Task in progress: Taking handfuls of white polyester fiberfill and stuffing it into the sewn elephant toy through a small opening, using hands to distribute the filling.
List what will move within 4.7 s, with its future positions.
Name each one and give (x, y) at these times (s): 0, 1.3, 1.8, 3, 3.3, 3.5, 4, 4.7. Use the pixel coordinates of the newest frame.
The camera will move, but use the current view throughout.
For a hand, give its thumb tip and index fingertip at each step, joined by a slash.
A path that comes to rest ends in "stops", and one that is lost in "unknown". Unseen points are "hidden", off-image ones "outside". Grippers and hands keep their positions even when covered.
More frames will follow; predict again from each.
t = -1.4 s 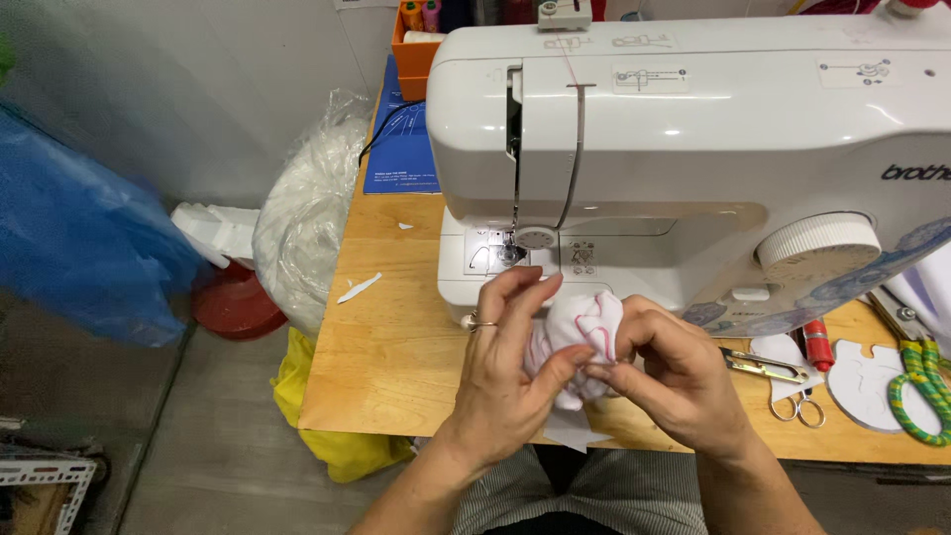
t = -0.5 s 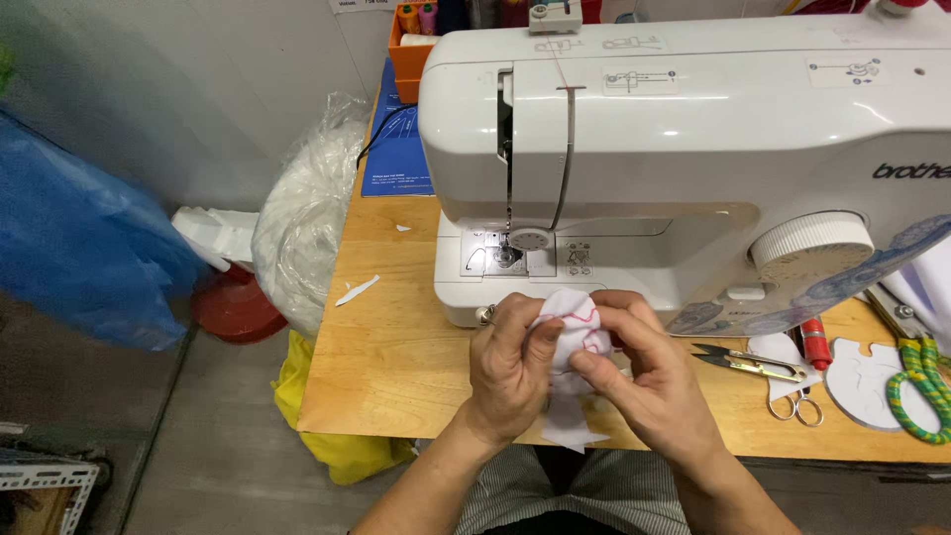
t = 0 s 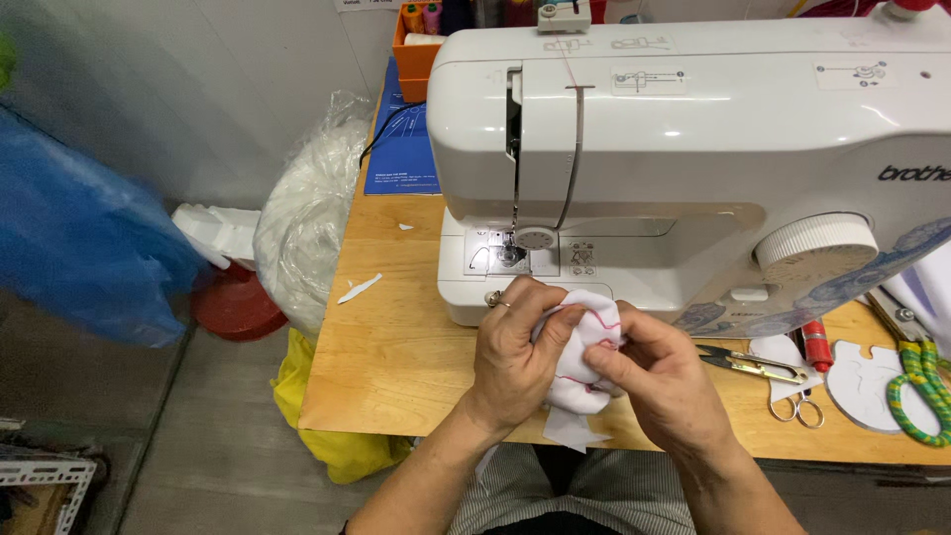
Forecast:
white fabric elephant toy with pink stitching: (584, 349) (586, 324) (597, 337) (608, 314) (604, 328) (606, 336) (607, 328) (597, 313)
left hand: (573, 308)/(571, 306) (574, 296)/(568, 308) (599, 295)/(595, 317) (583, 274)/(580, 293) (594, 284)/(590, 308) (605, 291)/(600, 313) (597, 296)/(592, 288) (573, 316)/(565, 283)
right hand: (588, 358)/(581, 337) (602, 338)/(570, 331) (587, 413)/(588, 391) (583, 355)/(582, 307) (590, 376)/(589, 381) (588, 410)/(592, 396) (582, 380)/(588, 366) (606, 341)/(596, 324)

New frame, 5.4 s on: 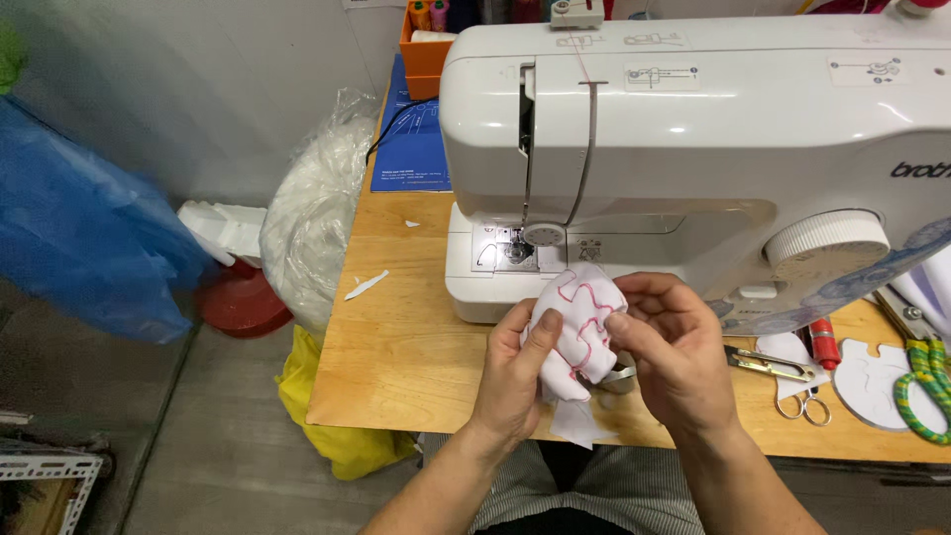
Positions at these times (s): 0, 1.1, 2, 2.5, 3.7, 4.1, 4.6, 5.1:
white fabric elephant toy with pink stitching: (576, 330) (587, 360) (578, 361) (576, 366) (562, 347) (569, 345) (573, 328) (584, 338)
left hand: (560, 317)/(572, 316) (575, 312)/(575, 303) (557, 299)/(548, 291) (561, 297)/(556, 293) (533, 295)/(549, 286) (540, 293)/(558, 288) (547, 307)/(556, 308) (579, 318)/(579, 327)
right hand: (613, 322)/(619, 290) (605, 329)/(624, 327) (618, 311)/(613, 313) (599, 340)/(601, 312) (633, 330)/(639, 296) (606, 337)/(609, 304) (619, 331)/(612, 325) (607, 332)/(611, 326)

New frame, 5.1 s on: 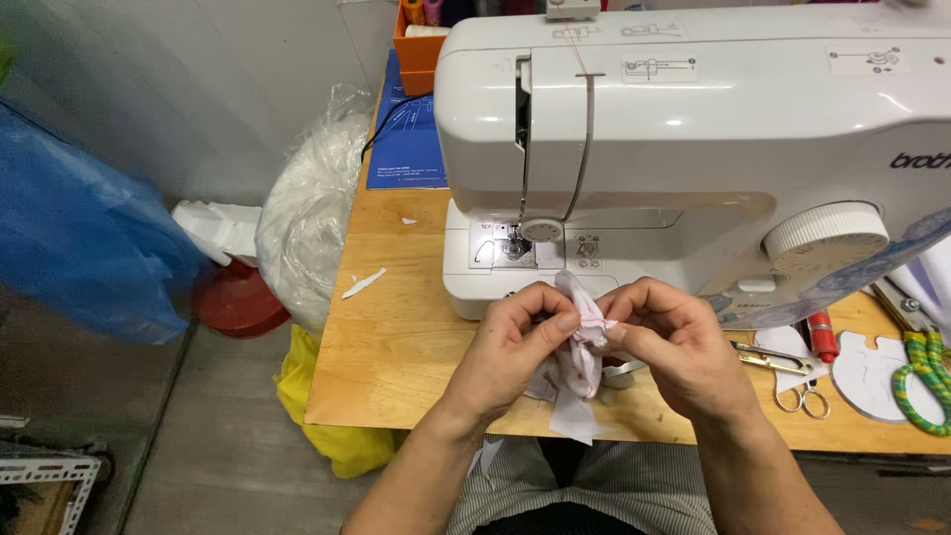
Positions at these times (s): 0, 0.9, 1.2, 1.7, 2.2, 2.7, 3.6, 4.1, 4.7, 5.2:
white fabric elephant toy with pink stitching: (582, 336) (579, 312) (561, 332) (554, 337) (541, 356) (533, 372) (540, 348) (562, 325) (555, 326) (586, 289)
wad of white polyester fiberfill: hidden hidden hidden hidden hidden hidden (299, 237) (425, 302) (475, 312) (562, 365)
left hand: (577, 316)/(577, 324) (553, 327)/(554, 323) (311, 235)/(325, 226) (369, 229)/(378, 233) (353, 234)/(350, 247) (314, 247)/(333, 266) (302, 260)/(292, 247) (397, 339)/(385, 311) (457, 345)/(467, 319) (555, 362)/(538, 308)
right hand: (606, 329)/(609, 324) (603, 326)/(599, 321) (604, 322)/(604, 322) (598, 310)/(596, 314) (588, 331)/(589, 331) (580, 338)/(581, 341) (583, 324)/(583, 317) (601, 314)/(603, 311) (590, 308)/(592, 306) (582, 317)/(589, 317)

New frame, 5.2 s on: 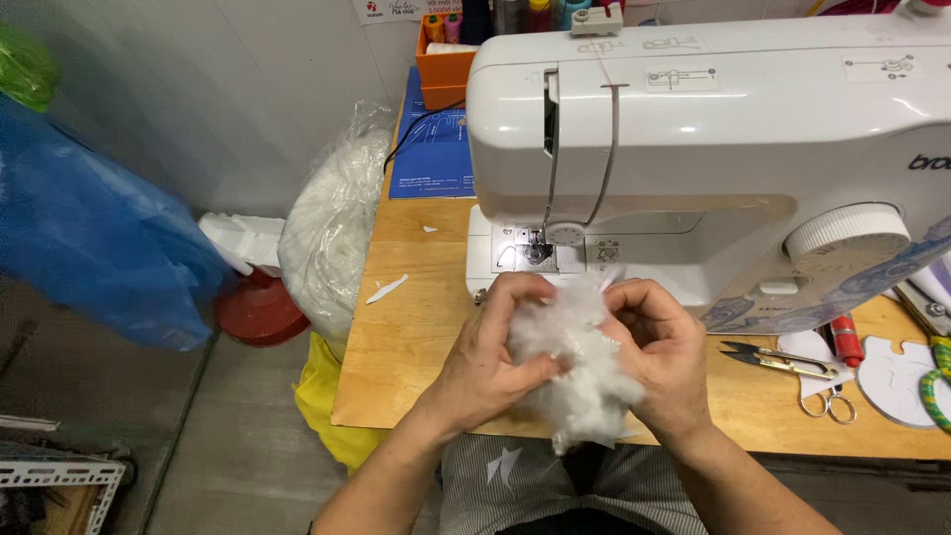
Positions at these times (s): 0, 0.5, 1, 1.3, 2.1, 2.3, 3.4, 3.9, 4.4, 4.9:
white fabric elephant toy with pink stitching: (597, 288) (598, 287) (611, 278) (610, 275) (580, 291) (582, 290) (593, 285) (621, 282) (592, 289) (602, 282)
wad of white polyester fiberfill: (574, 361) (578, 367) (594, 359) (586, 366) (563, 367) (566, 364) (573, 376) (584, 362) (576, 385) (577, 381)
left hand: (566, 359)/(550, 305) (557, 348)/(545, 333) (562, 335)/(576, 319) (566, 328)/(569, 321) (540, 304)/(535, 299) (544, 305)/(543, 303) (560, 316)/(554, 300) (574, 327)/(575, 309) (561, 330)/(563, 300) (565, 332)/(572, 301)
right hand: (593, 316)/(600, 315) (598, 332)/(595, 333) (613, 323)/(606, 320) (611, 320)/(610, 321) (580, 326)/(582, 332) (581, 322)/(583, 326) (598, 334)/(595, 328) (610, 319)/(608, 312) (603, 330)/(603, 330) (595, 320)/(600, 322)

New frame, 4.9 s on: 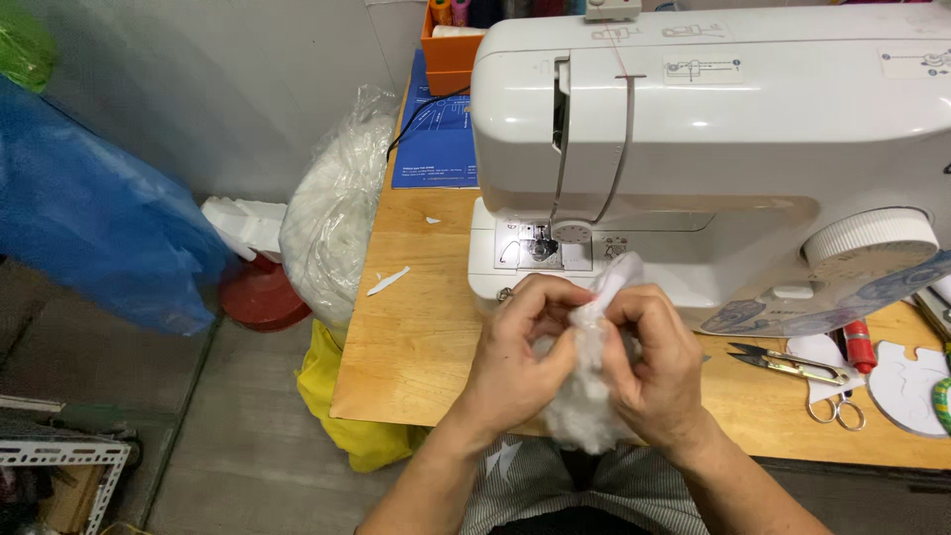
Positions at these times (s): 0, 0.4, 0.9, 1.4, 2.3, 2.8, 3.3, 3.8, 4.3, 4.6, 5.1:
white fabric elephant toy with pink stitching: (612, 284) (597, 297) (591, 286) (615, 280) (618, 276) (598, 282) (597, 293) (603, 281) (584, 292) (582, 289) (606, 275)
wad of white polyester fiberfill: (582, 386) (590, 398) (579, 393) (599, 381) (602, 388) (582, 392) (580, 396) (579, 385) (572, 384) (566, 377) (592, 369)
left hand: (572, 335)/(580, 302) (596, 326)/(585, 304) (579, 315)/(556, 286) (590, 331)/(598, 308) (585, 352)/(600, 320) (564, 355)/(572, 327) (583, 338)/(597, 316) (558, 349)/(589, 310) (570, 358)/(558, 323) (587, 319)/(559, 311) (572, 352)/(595, 324)
right hand: (603, 324)/(609, 326) (614, 324)/(617, 330) (602, 323)/(606, 325) (628, 317)/(625, 314) (625, 325)/(628, 331) (618, 325)/(614, 327) (624, 321)/(623, 328) (629, 318)/(627, 319) (621, 328)/(619, 327) (604, 335)/(607, 333) (625, 320)/(627, 320)

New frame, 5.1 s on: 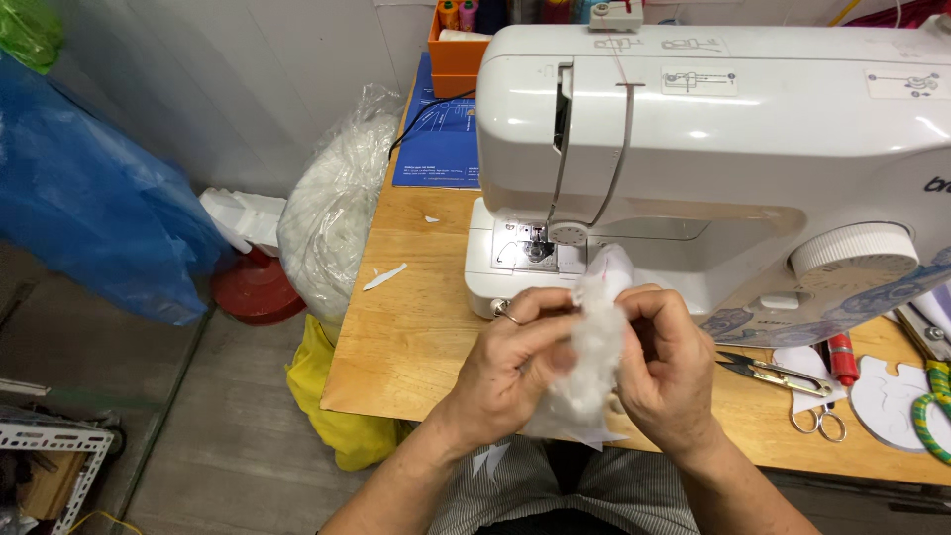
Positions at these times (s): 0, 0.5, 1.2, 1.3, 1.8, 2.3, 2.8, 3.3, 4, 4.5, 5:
white fabric elephant toy with pink stitching: (605, 276) (597, 293) (614, 280) (617, 280) (591, 289) (571, 295) (589, 284) (577, 299) (598, 291) (580, 295) (614, 277)
wad of white polyester fiberfill: (587, 367) (568, 370) (590, 354) (585, 350) (555, 367) (546, 378) (572, 385) (559, 398) (586, 382) (557, 375) (582, 338)
left hand: (569, 348)/(592, 324) (578, 341)/(570, 340) (582, 375)/(600, 334) (577, 382)/(595, 333) (568, 336)/(568, 330) (553, 303)/(531, 291) (580, 328)/(561, 297) (568, 306)/(552, 295) (573, 339)/(569, 333) (571, 318)/(559, 296) (602, 364)/(577, 291)
right hand: (621, 321)/(623, 322) (595, 349)/(599, 354) (622, 325)/(627, 331) (618, 327)/(625, 334) (595, 338)/(605, 349) (574, 340)/(579, 346) (608, 330)/(611, 337) (580, 344)/(589, 352) (609, 335)/(617, 349) (583, 354)/(593, 362) (611, 333)/(627, 327)

